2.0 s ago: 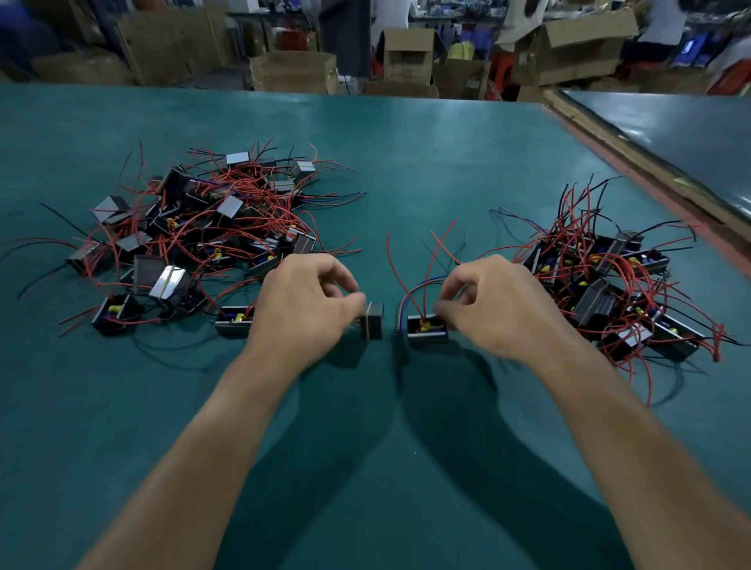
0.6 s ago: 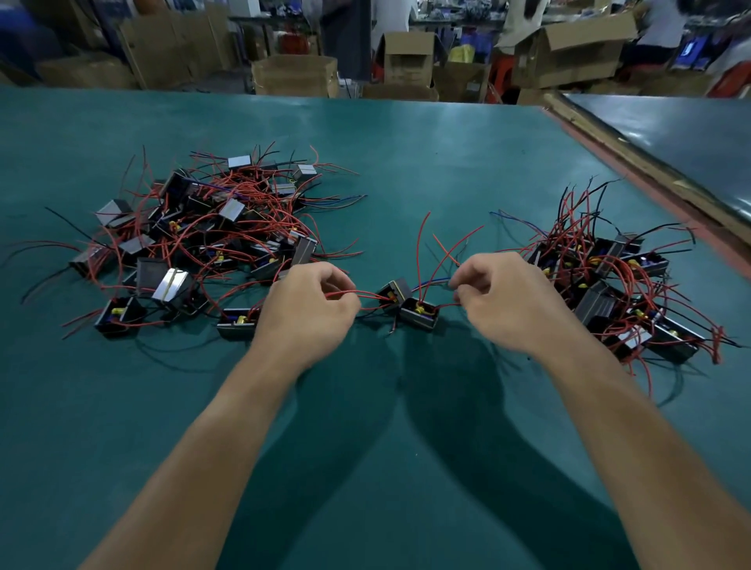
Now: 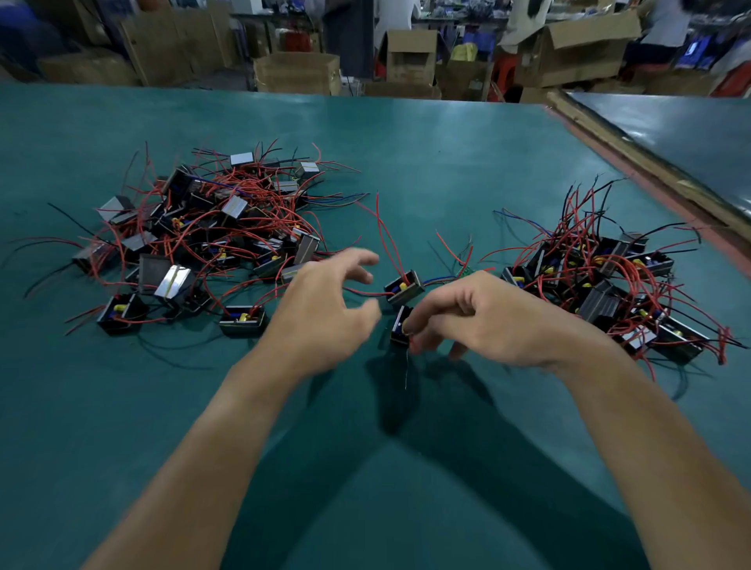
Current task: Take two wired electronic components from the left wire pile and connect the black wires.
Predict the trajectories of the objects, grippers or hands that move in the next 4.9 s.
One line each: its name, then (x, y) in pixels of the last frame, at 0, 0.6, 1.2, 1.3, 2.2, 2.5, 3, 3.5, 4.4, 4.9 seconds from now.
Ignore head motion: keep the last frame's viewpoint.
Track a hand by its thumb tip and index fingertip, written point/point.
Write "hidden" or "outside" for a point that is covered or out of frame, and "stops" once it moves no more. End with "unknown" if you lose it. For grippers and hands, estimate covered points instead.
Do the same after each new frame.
black electronic module with red and black wires: (402, 288) (394, 293) (397, 311) (399, 326) (401, 330) (404, 338) (401, 339) (402, 339) (404, 348) (404, 348)
black electronic module with red and black wires: (402, 327) (414, 329) (426, 331) (430, 329) (439, 341) (443, 340) (444, 339) (446, 338) (453, 357) (436, 340)
left hand: (371, 298)/(378, 256) (345, 314)/(361, 305) (389, 316)/(401, 304) (379, 327)/(405, 306) (380, 280)/(394, 281) (382, 278)/(407, 278) (374, 284)/(392, 291) (365, 282)/(373, 290) (367, 288)/(379, 290) (370, 297)/(392, 286)
right hand: (431, 328)/(406, 336) (407, 342)/(418, 351) (417, 313)/(425, 325) (415, 309)/(419, 318) (419, 302)/(417, 312) (424, 302)/(419, 306) (423, 293)/(431, 308) (445, 276)/(441, 285) (464, 339)/(440, 353) (425, 314)/(450, 344)

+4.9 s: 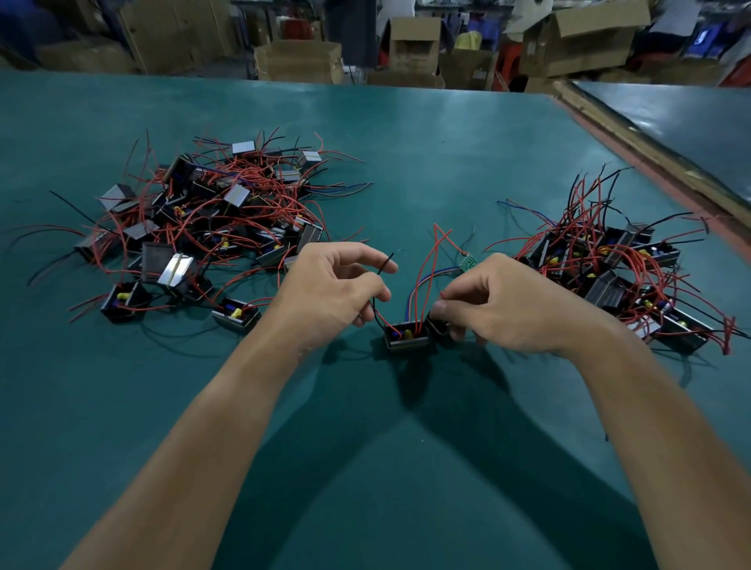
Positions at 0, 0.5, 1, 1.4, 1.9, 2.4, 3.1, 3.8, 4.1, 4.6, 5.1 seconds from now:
black electronic module with red and black wires: (439, 329) (447, 320) (440, 328) (443, 330) (440, 327) (444, 331) (445, 331) (449, 339) stops
left hand: (373, 286)/(395, 275) (375, 297)/(420, 264) (393, 290)/(414, 267) (406, 272)/(417, 271) (412, 279)/(412, 274) (429, 300)/(405, 273) (418, 306)/(389, 274) (420, 290)/(426, 275) (422, 286)/(431, 278) (426, 282)/(431, 292) (413, 284)/(413, 314)
right hand: (428, 303)/(453, 333) (435, 282)/(442, 309) (430, 281)/(433, 299) (424, 297)/(434, 316) (419, 280)/(421, 295) (413, 275)/(412, 288) (411, 284)/(414, 294) (434, 259)/(434, 278) (439, 253)/(439, 271) (434, 257)/(434, 273) (421, 277)/(421, 288)

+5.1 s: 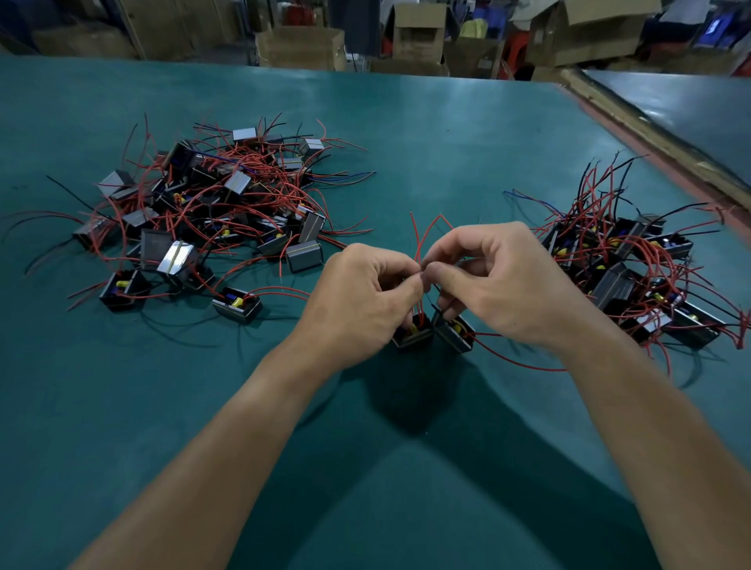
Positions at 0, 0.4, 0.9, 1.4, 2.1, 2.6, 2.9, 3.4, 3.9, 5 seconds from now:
black electronic module with red and black wires: (454, 331) (454, 332) (454, 331) (453, 330) (453, 327) (454, 329) (452, 328) (428, 350) (432, 355) (431, 345)
left hand: (418, 274)/(418, 304) (430, 280)/(428, 304) (428, 285)/(420, 309) (427, 288)/(422, 299) (419, 286)/(430, 285) (426, 294)/(435, 297) (431, 275)/(441, 300) (435, 284)/(435, 310) (432, 300)/(433, 326) (415, 279)/(422, 302)
right hand: (426, 266)/(426, 277) (431, 269)/(433, 285) (431, 267)/(433, 283) (429, 269)/(433, 278) (437, 256)/(436, 256) (439, 252)/(444, 265) (441, 254)/(443, 268) (433, 266)/(438, 273) (435, 280)/(449, 296) (427, 278)/(436, 293)

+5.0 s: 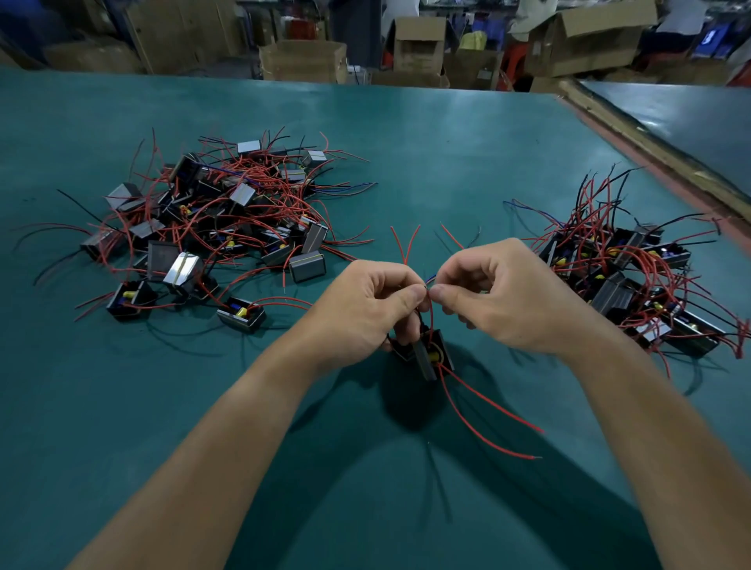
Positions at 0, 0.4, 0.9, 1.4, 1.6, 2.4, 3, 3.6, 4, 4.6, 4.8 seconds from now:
black electronic module with red and black wires: (432, 355) (435, 358) (422, 356) (425, 363) (431, 359) (434, 360) (432, 351) (424, 363) (424, 362) (423, 360) (416, 361)
left hand: (417, 290)/(423, 312) (429, 293)/(431, 312) (416, 286)/(417, 313) (422, 292)/(423, 319) (434, 295)/(424, 313) (424, 286)/(426, 303) (421, 289)/(428, 295) (432, 308)/(433, 309) (422, 296)/(427, 303) (416, 289)/(422, 303) (414, 289)/(420, 305)
right hand: (428, 289)/(437, 303) (434, 296)/(447, 311) (428, 289)/(426, 294) (432, 286)/(440, 301) (436, 297)/(455, 307) (434, 279)/(441, 292) (431, 291)/(432, 294) (438, 303)/(446, 317) (433, 296)/(439, 305) (434, 295)/(438, 300) (430, 301)/(433, 310)

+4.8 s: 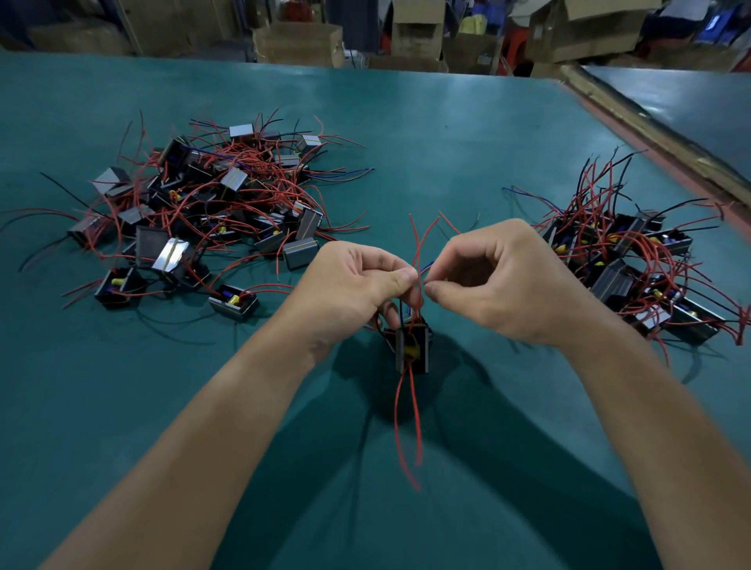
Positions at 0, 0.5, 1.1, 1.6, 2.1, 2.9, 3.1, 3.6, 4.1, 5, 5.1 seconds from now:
black electronic module with red and black wires: (412, 349) (416, 357) (416, 354) (415, 354) (419, 356) (419, 353) (421, 362) (427, 364) (429, 351) stops
left hand: (410, 276)/(416, 291) (419, 284)/(419, 296) (414, 277)/(419, 298) (416, 276)/(419, 295) (417, 302)/(419, 297) (419, 275)/(420, 287) (421, 288)/(420, 295) (419, 287)/(430, 288) (429, 272)/(431, 275) (406, 269)/(403, 276) (409, 276)/(403, 279)
right hand: (427, 288)/(429, 297) (429, 272)/(439, 287) (419, 295)/(430, 299) (412, 283)/(430, 286) (420, 276)/(432, 291) (425, 268)/(432, 283) (418, 276)/(419, 277) (426, 271)/(439, 292) (429, 247)/(431, 269) (411, 282)/(418, 298) (419, 286)/(424, 299)

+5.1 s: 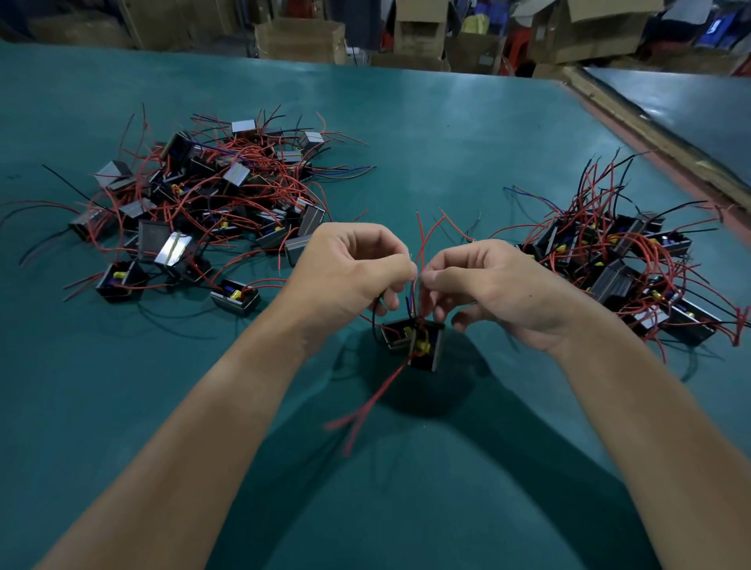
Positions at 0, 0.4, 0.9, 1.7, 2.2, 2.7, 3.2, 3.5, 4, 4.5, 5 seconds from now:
black electronic module with red and black wires: (397, 336) (404, 334) (404, 333) (404, 336) (408, 348) (423, 318) (422, 319) (428, 324) stops
black electronic module with red and black wires: (426, 346) (442, 362) (454, 364) (453, 366) (448, 378) (451, 364) (448, 365) (448, 362) (444, 358) stops
left hand: (411, 273)/(405, 276) (416, 262)/(415, 276) (381, 325)/(391, 301) (344, 285)/(350, 282) (331, 293)/(336, 255) (358, 233)/(353, 248) (377, 244)/(384, 226) (398, 246)/(410, 218) (420, 270)/(425, 280) (421, 271)/(428, 290) (424, 275)/(427, 286)
right hand: (420, 283)/(425, 296) (412, 282)/(417, 302) (406, 293)/(411, 311) (405, 297)/(414, 318) (401, 313)/(403, 334) (423, 286)/(425, 305) (408, 289)/(411, 302) (411, 287)/(412, 290) (421, 279)/(432, 280) (420, 285)/(423, 268) (432, 264)/(424, 267)

